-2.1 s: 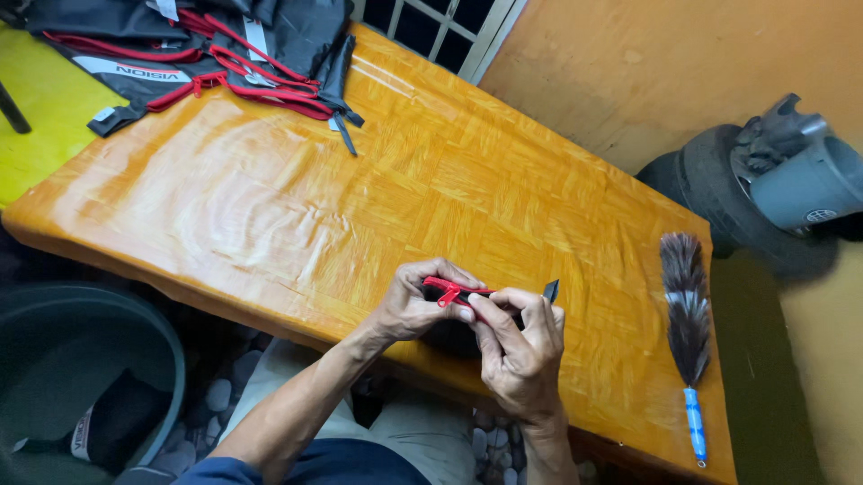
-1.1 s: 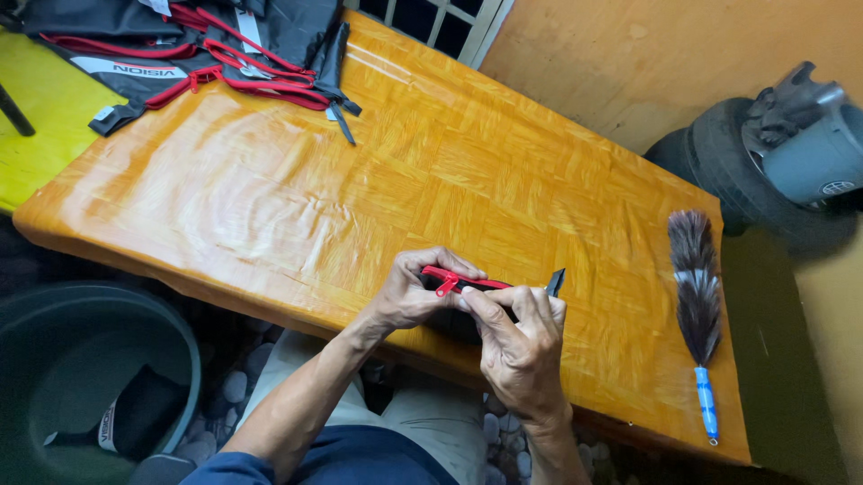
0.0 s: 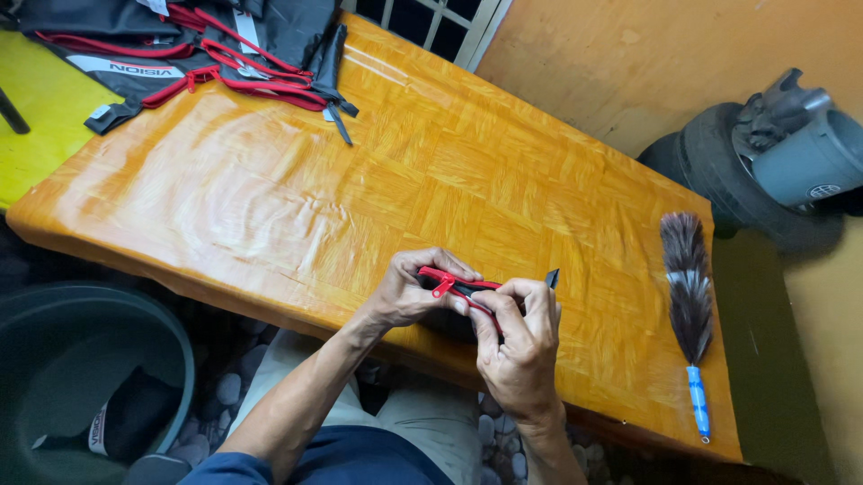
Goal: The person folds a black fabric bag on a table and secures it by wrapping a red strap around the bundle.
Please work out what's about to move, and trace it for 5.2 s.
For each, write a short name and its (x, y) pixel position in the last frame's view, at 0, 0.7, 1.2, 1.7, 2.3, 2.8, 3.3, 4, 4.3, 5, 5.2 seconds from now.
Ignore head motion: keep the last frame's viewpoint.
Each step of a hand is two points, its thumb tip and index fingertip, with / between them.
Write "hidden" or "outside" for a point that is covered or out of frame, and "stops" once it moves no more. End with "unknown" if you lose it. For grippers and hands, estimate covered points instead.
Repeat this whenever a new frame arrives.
black pouch with red zipper: (462, 304) (475, 304) (479, 300) (477, 301) (465, 301) (459, 296) (456, 295) (466, 301) (481, 305) stops
left hand: (464, 309)/(463, 280) (466, 304)/(479, 301) (468, 302)/(471, 298) (475, 305)/(472, 296) (455, 301)/(464, 270) (456, 298)/(465, 272) (459, 291)/(462, 274) (459, 291)/(448, 282) (464, 295)/(454, 283) (469, 294)/(469, 277) (466, 308)/(467, 277)
right hand: (474, 302)/(476, 294) (475, 303)/(482, 288) (477, 310)/(485, 300) (477, 305)/(486, 308) (472, 308)/(473, 278) (470, 314)/(458, 279) (467, 293)/(458, 279) (437, 278)/(439, 286) (449, 280)/(461, 287) (474, 286)/(484, 286) (507, 323)/(516, 304)

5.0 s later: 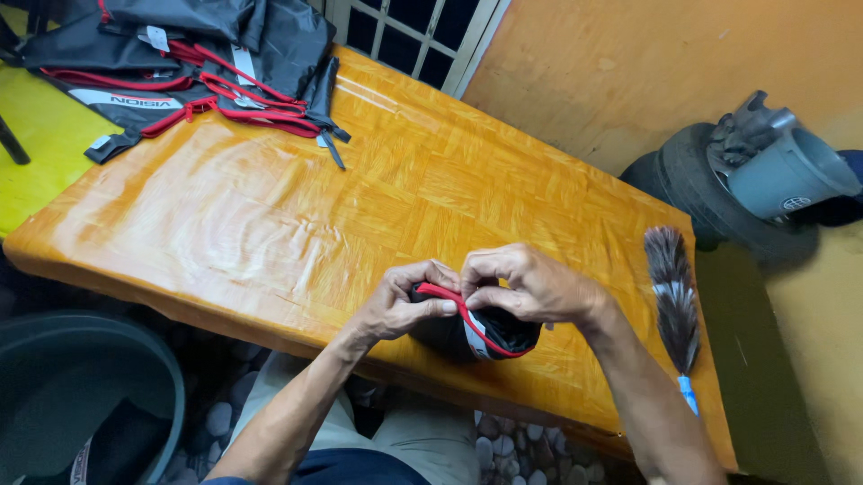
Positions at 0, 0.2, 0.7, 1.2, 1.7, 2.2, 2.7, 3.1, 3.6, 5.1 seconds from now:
left hand: (458, 310)/(458, 294) (456, 324)/(456, 294) (467, 325)/(463, 290) (472, 327)/(460, 290) (471, 311)/(483, 277) (470, 293)/(471, 270) (462, 296)/(458, 278) (469, 331)/(480, 267) (473, 315)/(478, 292) (474, 311)/(472, 282)
right hand: (463, 301)/(472, 301) (495, 335)/(503, 317) (478, 340)/(484, 318) (482, 324)/(481, 309) (480, 315)/(481, 306) (480, 320)/(477, 306) (479, 317)/(475, 301) (478, 317)/(476, 306) (481, 323)/(486, 303) (485, 307)/(482, 300)

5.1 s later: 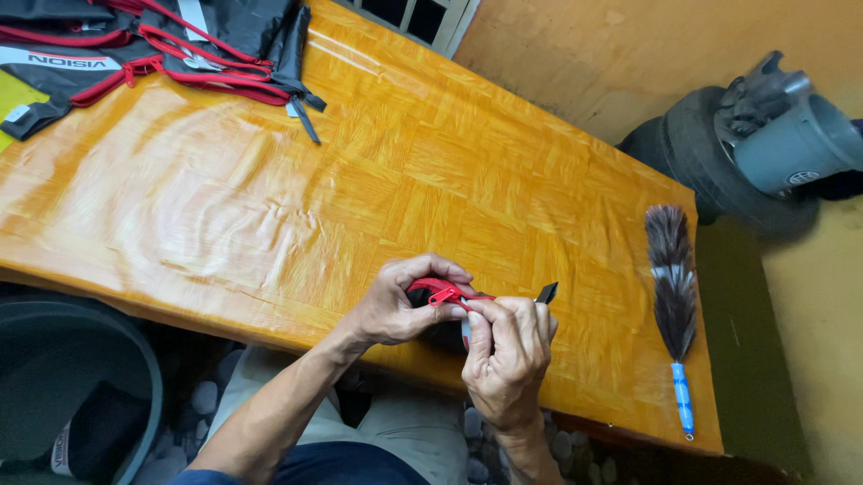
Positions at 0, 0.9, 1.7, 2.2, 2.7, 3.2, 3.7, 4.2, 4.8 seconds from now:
left hand: (464, 314)/(462, 279) (455, 297)/(447, 259) (459, 305)/(452, 255) (464, 310)/(453, 267) (465, 315)/(458, 283) (462, 313)/(463, 276) (462, 320)/(456, 271) (461, 310)/(445, 275) (462, 308)/(437, 279)
right hand: (476, 313)/(472, 303) (446, 313)/(422, 304) (441, 305)/(447, 316) (458, 308)/(468, 314) (481, 315)/(482, 301) (473, 323)/(469, 305) (472, 318)/(469, 310) (475, 315)/(470, 299) (473, 311)/(468, 303)

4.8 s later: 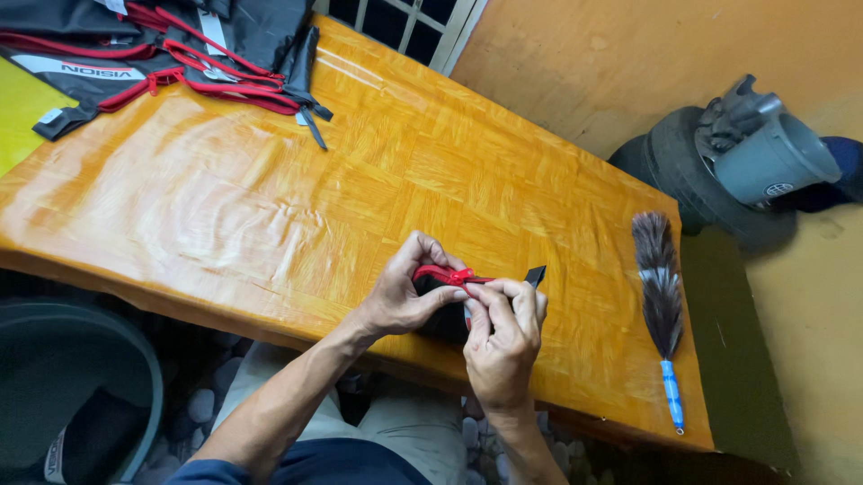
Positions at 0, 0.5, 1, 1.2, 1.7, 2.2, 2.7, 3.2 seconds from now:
black pouch with red zipper: (461, 304) (464, 307) (465, 308) (462, 311) (461, 309) (459, 309) (468, 311) (481, 309)
left hand: (462, 292)/(439, 267) (466, 296)/(441, 270) (462, 294)/(440, 267) (460, 293)/(438, 266) (458, 294)/(440, 271) (464, 298)/(443, 280) (472, 295)/(485, 282) (473, 280)/(472, 284)
right hand: (473, 293)/(468, 285) (472, 297)/(470, 289) (472, 281)/(458, 271) (469, 282)/(441, 277) (452, 280)/(455, 282) (469, 287)/(479, 299) (473, 313)/(477, 300) (479, 308)/(478, 293)

